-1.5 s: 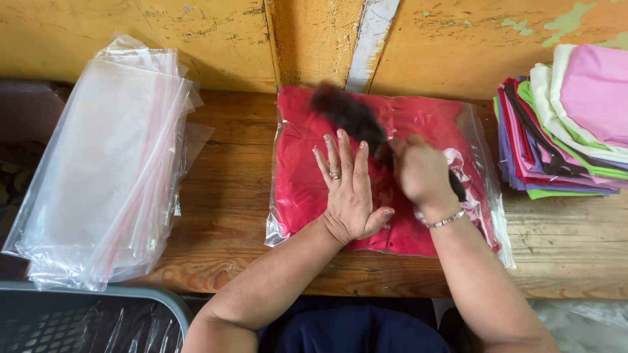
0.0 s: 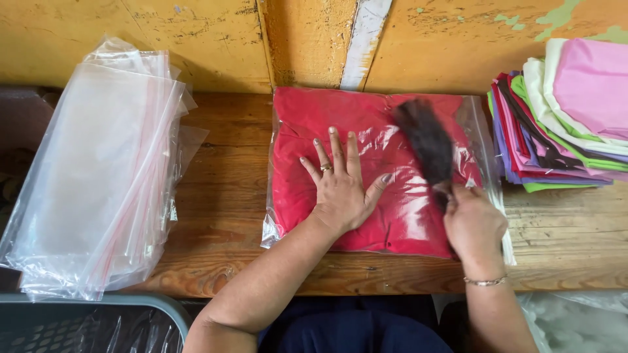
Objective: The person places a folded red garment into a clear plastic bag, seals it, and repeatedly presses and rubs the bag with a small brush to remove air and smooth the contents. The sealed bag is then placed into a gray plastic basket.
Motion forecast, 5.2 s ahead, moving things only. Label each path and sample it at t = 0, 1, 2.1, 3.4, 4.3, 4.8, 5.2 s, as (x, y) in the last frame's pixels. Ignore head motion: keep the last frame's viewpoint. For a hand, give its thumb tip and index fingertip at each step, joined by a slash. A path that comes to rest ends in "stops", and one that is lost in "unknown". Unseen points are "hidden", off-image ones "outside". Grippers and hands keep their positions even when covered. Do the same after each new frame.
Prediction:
red fabric item in clear zip bag: (381, 172) (364, 172) (360, 172) (356, 174) (365, 175) (367, 174) (357, 173)
dark bristle hand brush: (441, 181) (396, 172) (473, 177) (415, 150) (362, 220) (355, 203) (440, 158)
left hand: (388, 177)/(350, 135) (376, 194)/(349, 159) (374, 195)/(350, 160) (368, 158)/(333, 123) (346, 151)/(322, 119) (348, 154)/(315, 118) (353, 153)/(318, 118)
right hand: (449, 203)/(451, 189) (406, 194)/(408, 185) (474, 189)/(480, 182) (417, 160)/(424, 156) (377, 237)/(371, 220) (356, 231)/(350, 213) (434, 168)/(445, 168)

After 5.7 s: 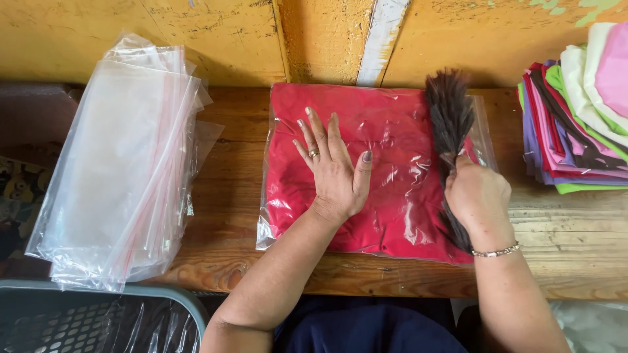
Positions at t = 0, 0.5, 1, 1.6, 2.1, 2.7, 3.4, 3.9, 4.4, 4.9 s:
red fabric item in clear zip bag: (375, 172) (380, 171) (382, 170) (380, 172) (375, 173) (381, 181) (351, 183) (342, 185) (377, 191) (385, 195)
dark bristle hand brush: (452, 159) (425, 164) (429, 179) (445, 163) (448, 180) (448, 180) (502, 182) (490, 215) stops
left hand: (371, 151)/(335, 114) (379, 155)/(349, 121) (373, 151)/(338, 118) (382, 156)/(350, 128) (377, 189)/(354, 148) (375, 198)/(352, 160) (354, 199)/(325, 165) (354, 259)/(337, 214) (424, 235)/(427, 219) (349, 200)/(327, 165)
right hand: (449, 175)/(460, 172) (430, 184)/(439, 176) (434, 199)/(440, 187) (440, 180)/(444, 169) (439, 197)/(441, 181) (417, 182)/(416, 171) (486, 172)/(492, 173) (421, 185)/(440, 187) (430, 114)/(434, 87) (433, 166)/(465, 141)

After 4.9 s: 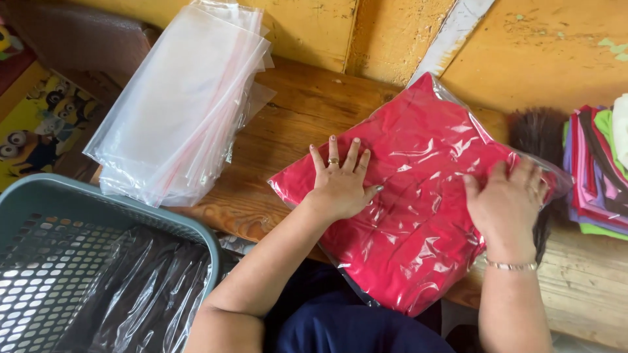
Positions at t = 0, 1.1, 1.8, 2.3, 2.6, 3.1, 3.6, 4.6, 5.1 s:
red fabric item in clear zip bag: (414, 191) (365, 177) (366, 167) (364, 166) (368, 168) (382, 195) (438, 157) (437, 159) (430, 165)
dark bristle hand brush: (538, 162) (538, 162) (433, 200) (478, 187) (498, 193) (497, 174) (480, 173) (510, 195) (550, 170)
left hand: (381, 185)/(366, 150) (367, 148)/(371, 115) (405, 238)/(359, 170) (399, 242)/(358, 165) (401, 237)/(358, 164) (381, 270)/(380, 187) (409, 164)/(393, 124) (413, 186)/(389, 132) (416, 202)/(390, 158)
right hand: (469, 175)/(504, 160) (440, 208)/(462, 179) (429, 241)/(433, 211) (472, 234)/(479, 202) (498, 224)/(499, 204) (481, 194)/(495, 200) (457, 220)/(462, 197) (491, 226)/(496, 218) (538, 188)/(546, 177)

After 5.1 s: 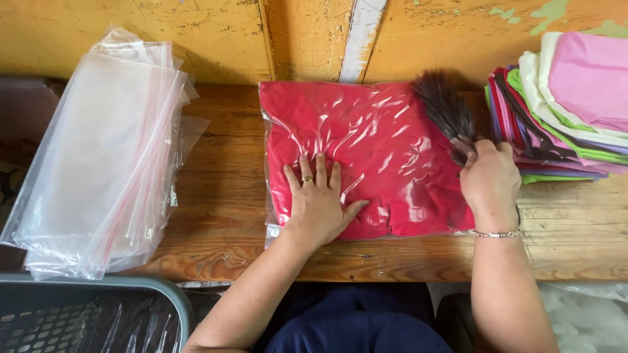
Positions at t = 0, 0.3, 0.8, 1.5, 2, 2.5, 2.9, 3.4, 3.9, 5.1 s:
red fabric item in clear zip bag: (371, 160) (359, 174) (360, 176) (359, 174) (357, 174) (356, 176) (356, 178) (356, 177) (357, 176) (351, 176)
dark bristle hand brush: (465, 147) (417, 154) (453, 147) (394, 155) (421, 151) (436, 146) (434, 143) (433, 144) (432, 145) (447, 166)
left hand: (367, 199)/(334, 162) (346, 205)/(323, 180) (354, 176)/(323, 141) (347, 161)/(302, 121) (337, 158)/(300, 120) (336, 155)/(301, 122) (332, 155)/(304, 128) (339, 156)/(308, 127) (334, 156)/(305, 126) (343, 174)/(313, 141)
right hand: (473, 156)/(478, 144) (422, 173)/(428, 157) (462, 156)/(464, 143) (402, 171)/(402, 148) (429, 159)/(423, 146) (445, 154)/(448, 141) (438, 154)/(442, 140) (438, 154)/(443, 142) (435, 158)/(445, 142) (441, 177)/(460, 174)

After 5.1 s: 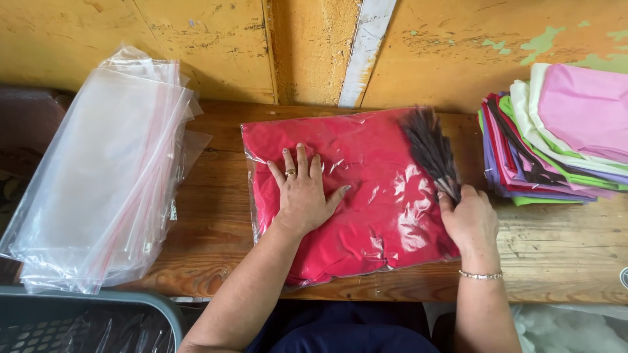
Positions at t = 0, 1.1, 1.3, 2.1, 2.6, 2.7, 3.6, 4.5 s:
red fabric item in clear zip bag: (353, 194) (365, 198) (364, 198) (368, 194) (365, 190) (366, 192) (365, 198) (329, 192)
dark bristle hand brush: (446, 186) (344, 209) (347, 180) (331, 196) (380, 196) (417, 180) (468, 195) (468, 174)
left hand: (345, 192)/(316, 159) (395, 224)/(380, 199) (386, 232)/(371, 191) (391, 232)/(385, 207) (383, 212)/(355, 169) (382, 210)/(355, 171) (370, 217)/(347, 180) (381, 193)/(372, 165)
right hand: (440, 197)/(459, 194) (367, 207)/(352, 204) (366, 176)/(356, 173) (351, 200)/(343, 196) (390, 219)/(392, 211) (422, 192)/(427, 188) (467, 199)/(475, 199) (427, 176)/(424, 153)

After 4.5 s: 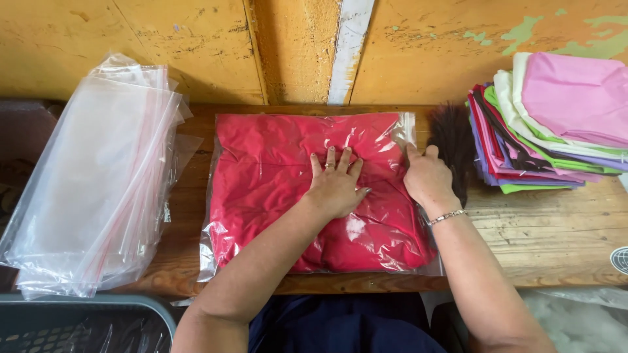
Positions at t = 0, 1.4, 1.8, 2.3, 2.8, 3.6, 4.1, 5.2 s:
red fabric item in clear zip bag: (319, 191) (303, 212) (301, 212) (301, 212) (308, 210) (301, 208) stops
left hand: (368, 189)/(359, 162) (385, 162)/(396, 152) (385, 162)/(398, 144) (390, 160)/(397, 148) (383, 159)/(392, 134) (388, 150)/(387, 132) (385, 151)/(383, 133) (383, 152)/(383, 134)
right hand: (414, 170)/(410, 148) (415, 212)/(403, 193) (430, 253)/(414, 225) (441, 276)/(423, 265) (408, 159)/(398, 155) (440, 287)/(421, 248) (424, 237)/(435, 230) (429, 246)/(428, 257)

